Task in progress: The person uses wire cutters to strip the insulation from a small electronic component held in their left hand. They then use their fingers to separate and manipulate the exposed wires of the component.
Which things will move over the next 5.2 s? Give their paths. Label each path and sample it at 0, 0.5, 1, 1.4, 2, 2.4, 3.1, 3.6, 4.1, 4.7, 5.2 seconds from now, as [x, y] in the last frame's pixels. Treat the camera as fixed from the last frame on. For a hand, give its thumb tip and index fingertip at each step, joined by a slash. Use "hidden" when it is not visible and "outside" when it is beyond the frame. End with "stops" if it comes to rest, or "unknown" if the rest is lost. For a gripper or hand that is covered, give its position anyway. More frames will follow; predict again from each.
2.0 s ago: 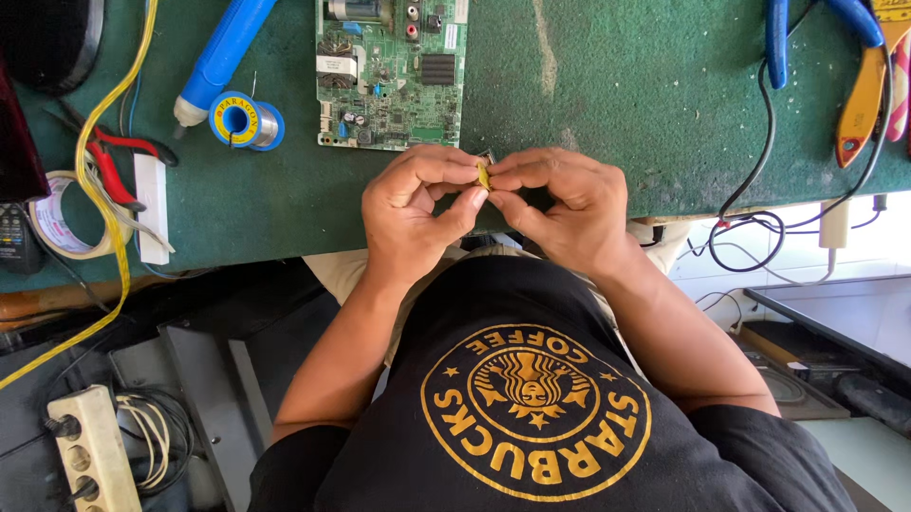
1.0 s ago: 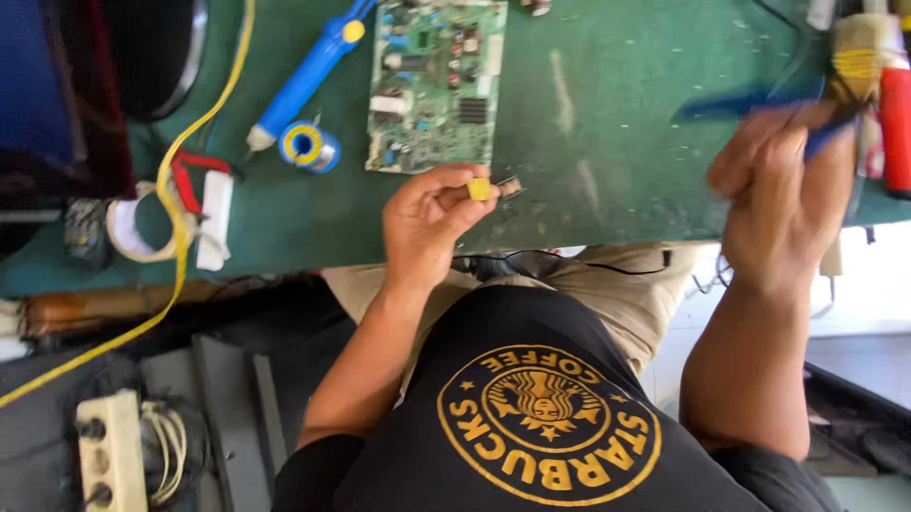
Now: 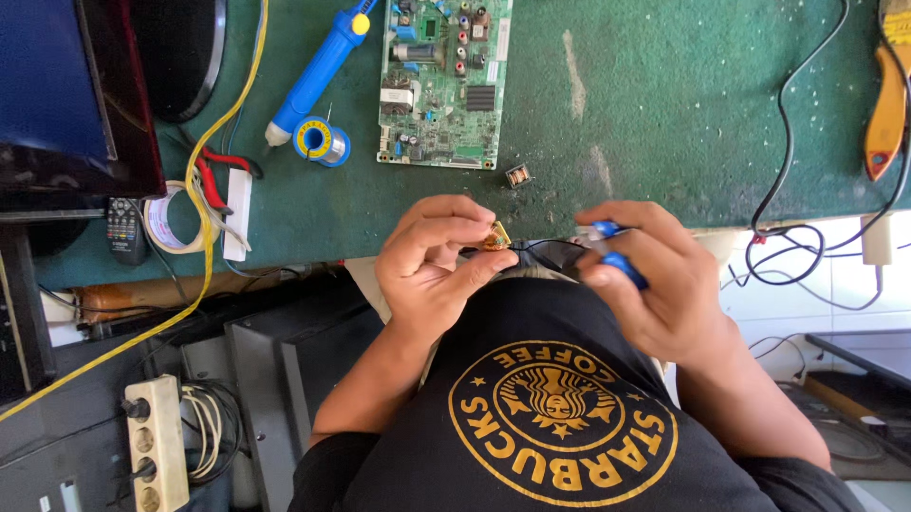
small yellow-taped transformer coil: [497, 236] [515, 240] [514, 246] [520, 241] [524, 238] [516, 236] [517, 254] [533, 257] [513, 224] [525, 241] [525, 249]
blue-handled wire cutters: [605, 247] [573, 248] [561, 255] [564, 253] [567, 253] [564, 248] [573, 259] [543, 304] [590, 248] [575, 251] [569, 265]
left hand: [510, 261]/[480, 232] [527, 256]/[497, 246] [511, 255]/[501, 237] [513, 248]/[507, 231] [518, 237]/[514, 225] [515, 243]/[508, 214] [521, 262]/[514, 243] [535, 265]/[531, 246] [506, 230]/[504, 212] [519, 245]/[519, 226] [520, 246]/[526, 235]
right hand: [598, 270]/[587, 263] [554, 271]/[574, 255] [548, 274]/[577, 258] [550, 258]/[573, 273] [556, 255]/[560, 287] [555, 256]/[575, 261] [550, 279]/[596, 264] [526, 313]/[552, 329] [575, 264]/[594, 263] [562, 260]/[595, 266] [562, 268]/[578, 292]

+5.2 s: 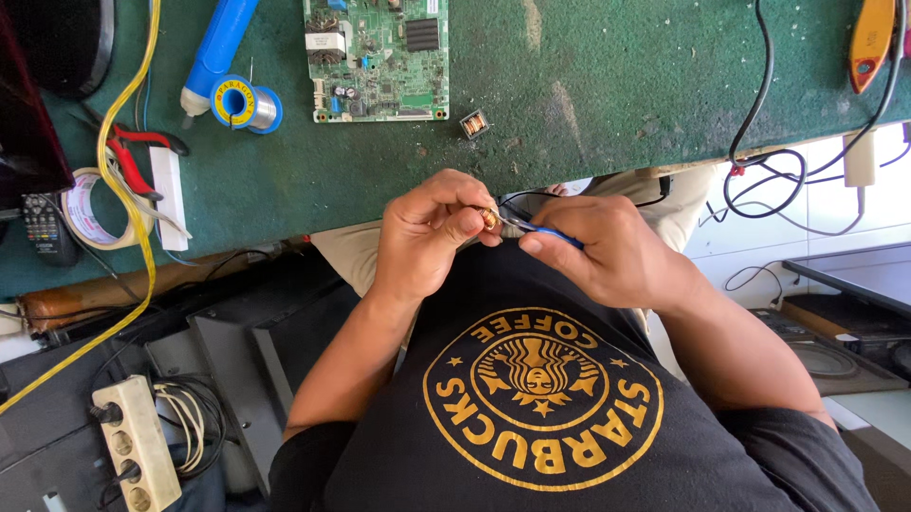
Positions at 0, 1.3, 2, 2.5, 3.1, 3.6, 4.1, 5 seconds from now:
small yellow-taped transformer coil: [488, 218] [453, 204] [455, 205] [457, 198] [429, 176] [433, 175] [446, 198] [449, 198]
blue-handled wire cutters: [538, 232] [510, 220] [507, 229] [493, 223] [548, 160] [518, 181] [506, 200] [492, 212]
left hand: [482, 215]/[488, 202] [461, 222]/[443, 191] [453, 219]/[446, 194] [451, 208]/[451, 183] [422, 190]/[414, 160] [430, 196]/[420, 167] [442, 209]/[435, 191] [437, 200]/[446, 183]
right hand: [531, 236]/[551, 260] [495, 235]/[539, 235] [497, 235]/[523, 260] [491, 228]/[504, 272] [532, 183]/[569, 189] [491, 215]/[523, 185] [484, 224]/[521, 204] [490, 225]/[503, 259]

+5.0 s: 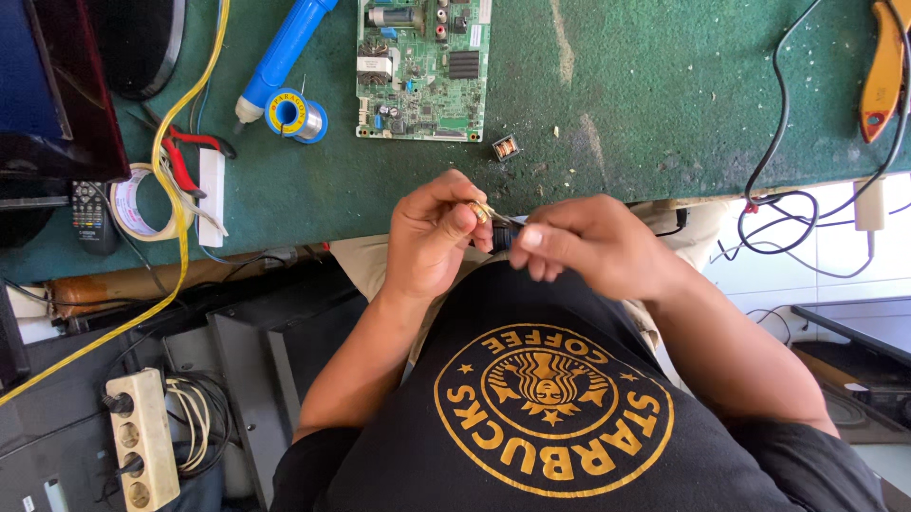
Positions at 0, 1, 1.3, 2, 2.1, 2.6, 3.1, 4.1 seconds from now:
small yellow-taped transformer coil: [480, 210] [490, 231] [479, 213] [487, 227] [488, 225] [487, 218] [478, 206] [495, 229]
blue-handled wire cutters: [521, 225] [528, 252] [556, 220] [537, 233] [539, 239] [529, 249] [544, 225] [546, 236]
left hand: [469, 211]/[477, 196] [487, 238]/[487, 219] [472, 217]/[478, 199] [479, 227]/[484, 215] [478, 224]/[485, 211] [474, 218]/[480, 205] [469, 210]/[476, 195] [489, 232]/[489, 218]
right hand: [519, 236]/[527, 270] [528, 250]/[534, 295] [535, 230]/[556, 245] [526, 248]/[553, 245] [526, 244]/[546, 252] [528, 237]/[568, 284] [530, 232]/[551, 266] [530, 248]/[563, 250]

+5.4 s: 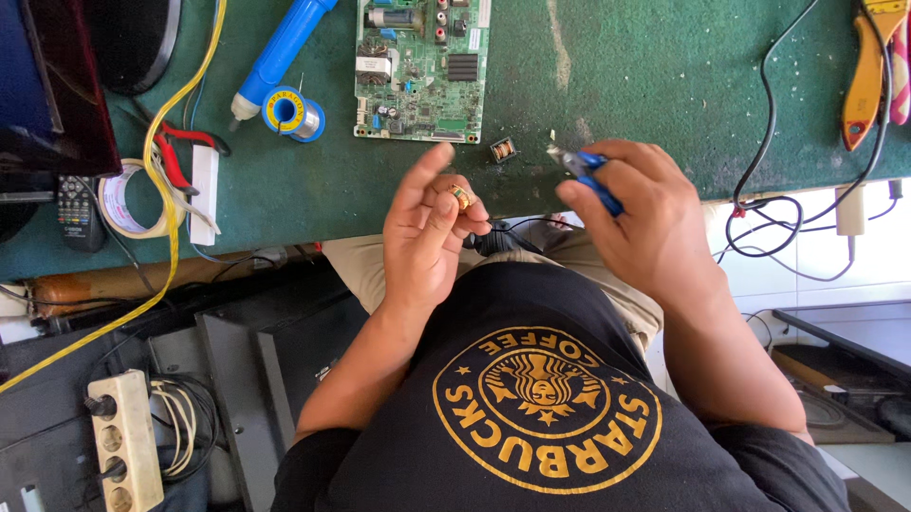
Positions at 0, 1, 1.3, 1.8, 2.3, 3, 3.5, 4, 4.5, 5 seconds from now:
small yellow-taped transformer coil: [460, 196] [467, 186] [483, 204] [486, 217] [488, 228] [480, 236] [469, 222] [485, 214] [494, 221] [497, 230]
blue-handled wire cutters: [588, 174] [593, 147] [553, 218] [536, 226] [533, 237] [520, 268] [574, 192] [580, 168] [550, 232] [542, 236]
left hand: [449, 197]/[446, 153] [465, 197]/[460, 174] [481, 213]/[477, 193] [486, 229]/[481, 210] [487, 232]/[486, 217] [475, 239]/[484, 228] [465, 229]/[469, 209] [480, 225]/[482, 204] [489, 230]/[490, 212] [496, 235]/[496, 217]
right hand: [569, 184]/[595, 193] [560, 179]/[541, 137] [535, 237]/[564, 216] [521, 242]/[545, 233] [522, 240]/[548, 249] [522, 243]/[569, 280] [552, 205]/[581, 203] [555, 201]/[534, 157] [533, 246]/[553, 231] [532, 248]/[553, 242]

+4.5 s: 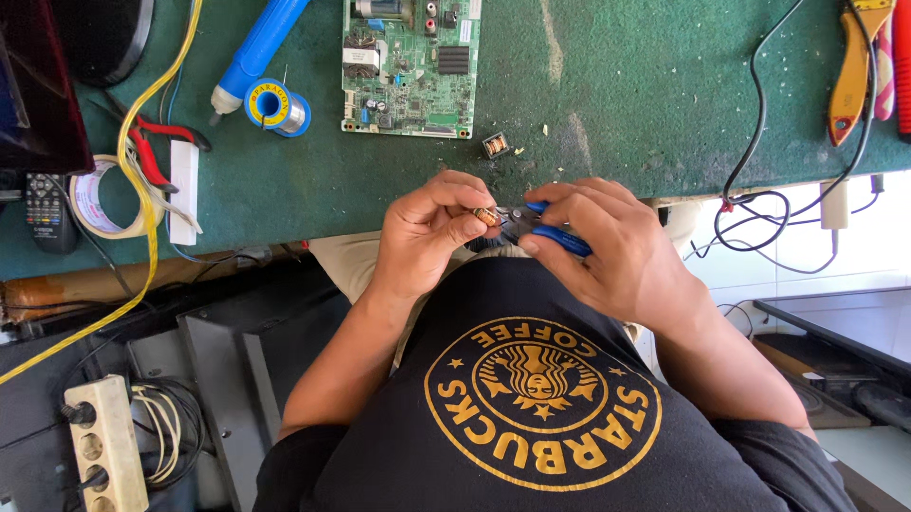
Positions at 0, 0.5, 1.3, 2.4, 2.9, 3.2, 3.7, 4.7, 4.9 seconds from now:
small yellow-taped transformer coil: [487, 216] [489, 225] [473, 211] [475, 213] [469, 197] [470, 200] [464, 202] [476, 207] [477, 209]
blue-handled wire cutters: [544, 226] [536, 230] [539, 231] [528, 236] [528, 223] [528, 219] [534, 222] [530, 230] [522, 243]
left hand: [482, 225]/[482, 207] [489, 230]/[489, 212] [472, 215]/[474, 198] [474, 218]/[478, 201] [460, 203]/[468, 187] [461, 204]/[468, 188] [456, 208]/[462, 192] [475, 214]/[477, 197] [472, 213]/[476, 196]
right hand: [527, 241]/[546, 226] [526, 243]/[546, 236] [523, 236]/[542, 254] [514, 237]/[528, 262] [510, 227]/[531, 237] [507, 231]/[534, 232] [517, 234]/[543, 233] [510, 230]/[513, 224] [517, 229]/[517, 249]

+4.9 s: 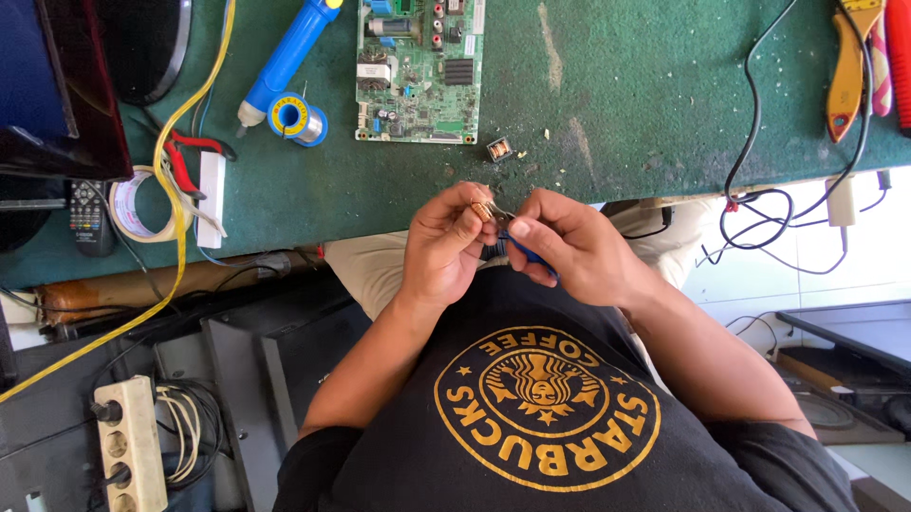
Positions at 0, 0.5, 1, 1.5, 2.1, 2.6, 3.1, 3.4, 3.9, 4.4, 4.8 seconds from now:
small yellow-taped transformer coil: [481, 210] [469, 186] [473, 194] [483, 197] [476, 198] [481, 199] [483, 201] [487, 208] [476, 243] [479, 274] [488, 284]
blue-handled wire cutters: [522, 239] [550, 189] [529, 215] [520, 211] [515, 211] [524, 212] [524, 221] [514, 225] [518, 249] [508, 276] [509, 283]
left hand: [477, 214]/[481, 198] [456, 192]/[465, 168] [462, 203]/[472, 176] [474, 204]/[483, 184] [484, 213]/[464, 189] [482, 209]/[464, 173] [490, 206]/[481, 193] [493, 214]/[483, 195] [475, 249]/[470, 230] [486, 282]/[482, 265] [487, 289]/[487, 275]
right hand: [518, 225]/[518, 245] [525, 200]/[531, 158] [504, 227]/[508, 182] [510, 219]/[507, 188] [504, 224]/[503, 193] [509, 220]/[514, 195] [508, 227]/[514, 207] [508, 235]/[509, 226] [502, 265]/[510, 229] [504, 287]/[504, 265] [511, 292]/[511, 292]

